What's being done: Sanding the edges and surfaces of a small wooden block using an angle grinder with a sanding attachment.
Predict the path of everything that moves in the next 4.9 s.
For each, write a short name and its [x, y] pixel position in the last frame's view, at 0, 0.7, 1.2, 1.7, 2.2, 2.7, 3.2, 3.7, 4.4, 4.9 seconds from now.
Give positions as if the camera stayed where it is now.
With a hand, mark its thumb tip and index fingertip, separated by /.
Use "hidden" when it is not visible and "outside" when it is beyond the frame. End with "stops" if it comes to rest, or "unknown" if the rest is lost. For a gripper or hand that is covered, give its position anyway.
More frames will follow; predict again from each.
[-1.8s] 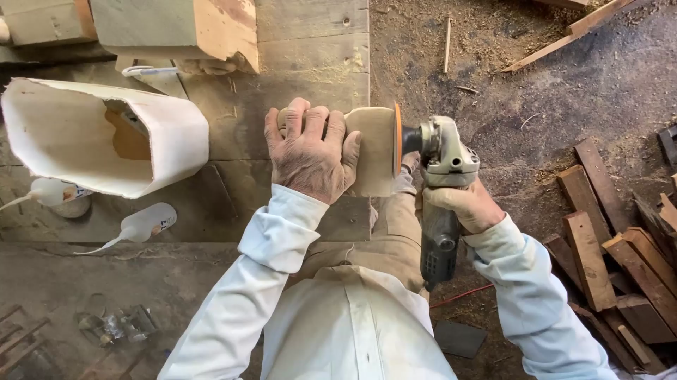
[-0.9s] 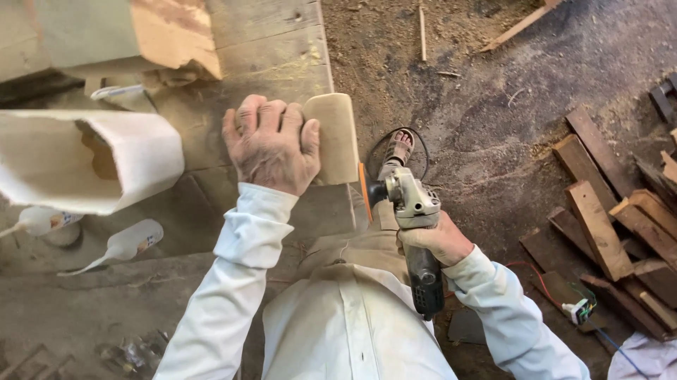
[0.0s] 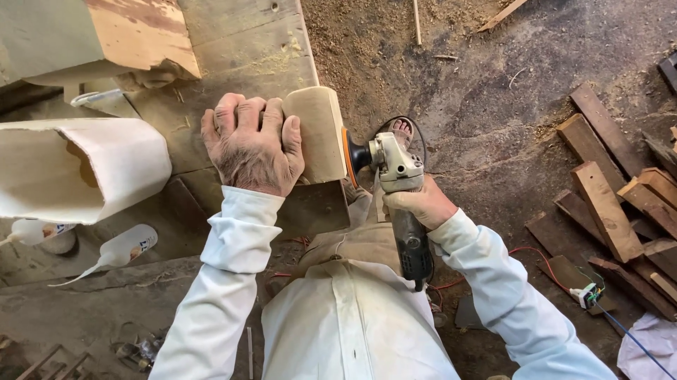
angle grinder with orange sanding disc: [403, 190] [404, 188] [404, 190] [402, 171] [409, 191] [401, 171] [405, 180] [420, 214] [459, 251] [442, 214]
small shaped wooden block: [294, 138] [295, 139] [295, 139] [293, 138] [299, 139] [303, 137] [301, 134] [303, 140] [281, 152] [274, 137]
left hand: [293, 121]/[279, 109] [292, 121]/[279, 106] [292, 121]/[278, 106] [293, 121]/[278, 106] [297, 124]/[284, 106] [298, 123]/[285, 105] [299, 123]/[285, 105] [322, 147]/[289, 90] [293, 164]/[297, 95] [288, 116]/[265, 110]
right hand: [381, 202]/[381, 192] [383, 201]/[383, 194] [385, 204]/[383, 197] [383, 186]/[384, 182] [381, 201]/[373, 184] [377, 183]/[375, 176] [381, 185]/[378, 170] [408, 229]/[405, 223] [437, 257]/[439, 250] [421, 229]/[423, 213]

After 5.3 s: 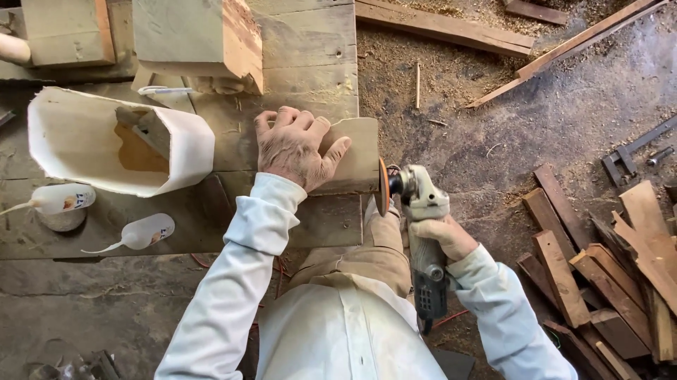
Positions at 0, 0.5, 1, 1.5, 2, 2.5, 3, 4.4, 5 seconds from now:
angle grinder with orange sanding disc: [428, 227] [428, 235] [427, 224] [420, 224] [412, 223] [413, 223] [415, 226] [415, 223] [407, 223]
right hand: [409, 235]/[409, 223] [405, 255]/[407, 239] [400, 243]/[404, 227] [398, 242]/[402, 234] [398, 228]/[398, 224] [398, 229]/[398, 229] [402, 235]/[398, 182] [399, 228]/[399, 227] [393, 228]/[393, 228]

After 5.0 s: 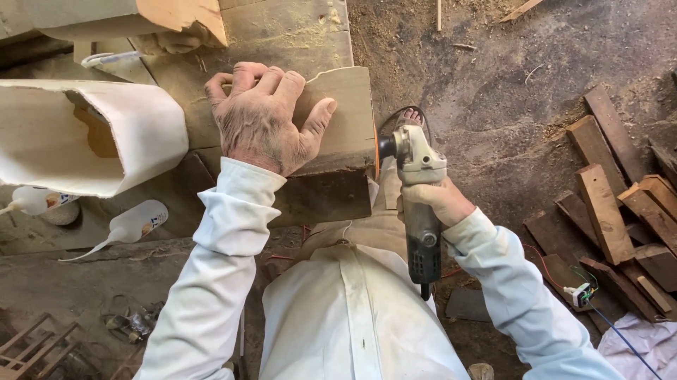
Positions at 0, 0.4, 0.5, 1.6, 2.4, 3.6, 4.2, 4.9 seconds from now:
angle grinder with orange sanding disc: [422, 190] [422, 186] [423, 186] [477, 173] [436, 217] [429, 207] [427, 206] [423, 204]
right hand: [405, 197]/[405, 196] [404, 193]/[406, 190] [405, 195]/[407, 189] [455, 196]/[441, 189] [417, 228]/[413, 168] [414, 216]/[410, 209] [410, 214]/[409, 204] [402, 214]/[404, 211]

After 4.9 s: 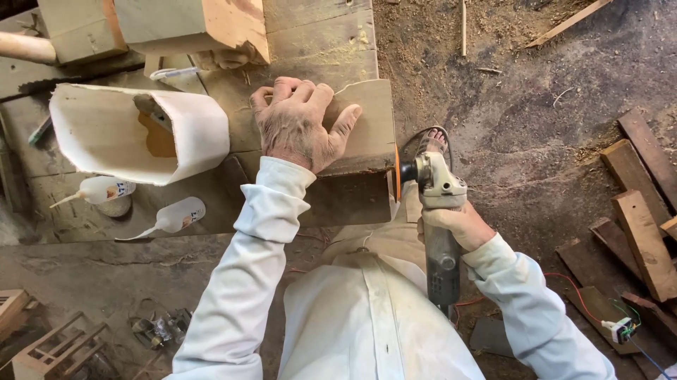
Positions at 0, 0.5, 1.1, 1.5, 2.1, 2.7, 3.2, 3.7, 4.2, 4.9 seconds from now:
angle grinder with orange sanding disc: [442, 211] [448, 217] [437, 211] [439, 218] [450, 215] [456, 207] [458, 203] [461, 190] [459, 215] [460, 193]
right hand: [421, 220]/[423, 217] [427, 221]/[429, 222] [417, 217]/[418, 215] [417, 224]/[418, 220] [424, 228]/[426, 217] [433, 221]/[435, 212] [429, 216]/[431, 207] [434, 201]/[431, 196] [440, 225]/[439, 216] [444, 214]/[437, 204]

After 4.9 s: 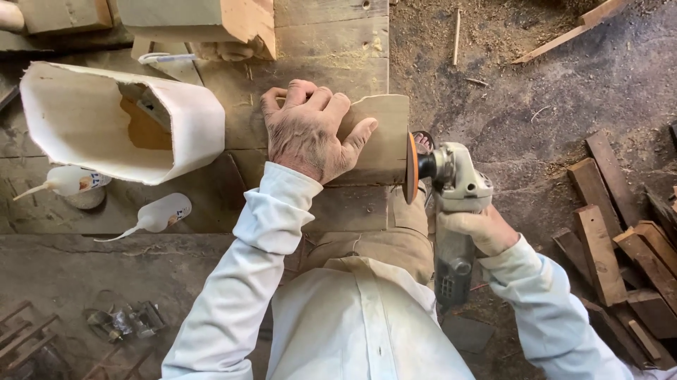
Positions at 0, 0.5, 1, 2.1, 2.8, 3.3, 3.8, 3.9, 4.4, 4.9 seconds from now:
angle grinder with orange sanding disc: [460, 210] [461, 207] [457, 228] [461, 190] [453, 232] [444, 229] [451, 222] [451, 219] [454, 193] [456, 203]
right hand: [443, 229]/[436, 219] [436, 229]/[431, 219] [432, 236]/[430, 227] [442, 206]/[431, 195] [436, 247]/[433, 233] [420, 242]/[420, 232] [426, 232]/[426, 228] [426, 228]/[425, 223] [430, 198]/[427, 196] [430, 211]/[428, 206]

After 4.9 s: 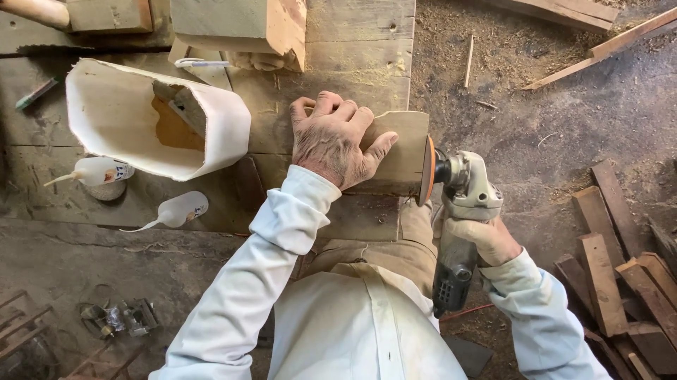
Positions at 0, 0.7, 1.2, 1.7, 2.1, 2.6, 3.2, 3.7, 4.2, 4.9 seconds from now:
angle grinder with orange sanding disc: [469, 217] [465, 207] [467, 205] [465, 244] [469, 238] [449, 216] [454, 218] [451, 216] [448, 207] [470, 230]
small shaped wooden block: [373, 152] [374, 152] [373, 152] [363, 150] [380, 154] [382, 152] stops
right hand: [443, 224]/[441, 219] [439, 213]/[437, 201] [443, 211]/[437, 207] [441, 256]/[443, 241] [450, 235]/[452, 230] [432, 216]/[442, 213] [436, 220]/[444, 207] [438, 216]/[448, 188] [432, 206]/[428, 201] [447, 234]/[439, 224]

